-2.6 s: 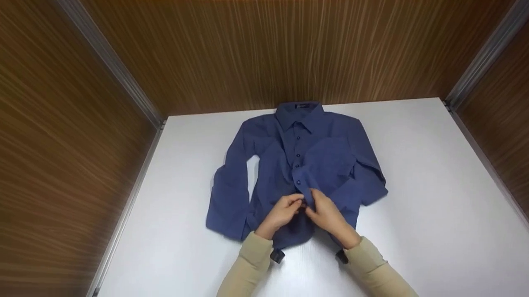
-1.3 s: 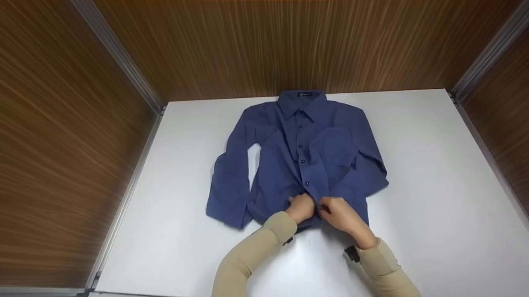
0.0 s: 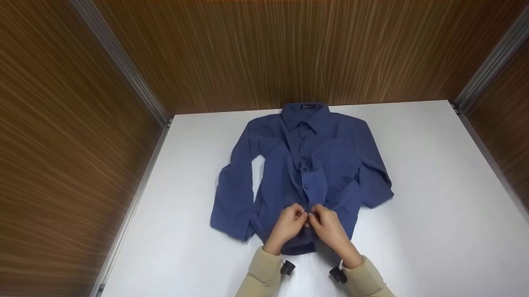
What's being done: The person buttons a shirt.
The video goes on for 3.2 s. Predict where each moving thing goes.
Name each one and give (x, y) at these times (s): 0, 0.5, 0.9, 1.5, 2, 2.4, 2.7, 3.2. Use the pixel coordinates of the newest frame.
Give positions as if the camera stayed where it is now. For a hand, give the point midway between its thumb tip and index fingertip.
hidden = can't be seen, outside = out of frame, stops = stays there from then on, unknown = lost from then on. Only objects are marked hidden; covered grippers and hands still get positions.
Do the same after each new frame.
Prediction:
left hand: (311, 213) (312, 214) (312, 213) (312, 210) (308, 209) (310, 208) (311, 209) (313, 196)
right hand: (315, 211) (315, 211) (316, 211) (315, 209) (312, 207) (314, 204) (317, 205) (318, 201)

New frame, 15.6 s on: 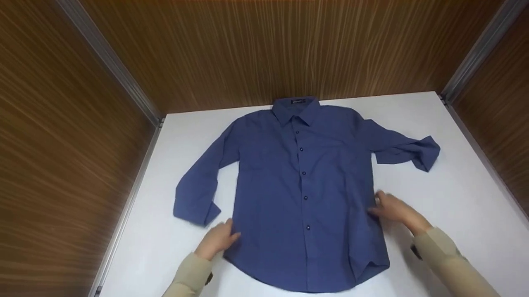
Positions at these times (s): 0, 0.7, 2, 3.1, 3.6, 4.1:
right hand: (373, 200) (375, 230) (381, 244) (386, 267) (368, 262) (389, 256)

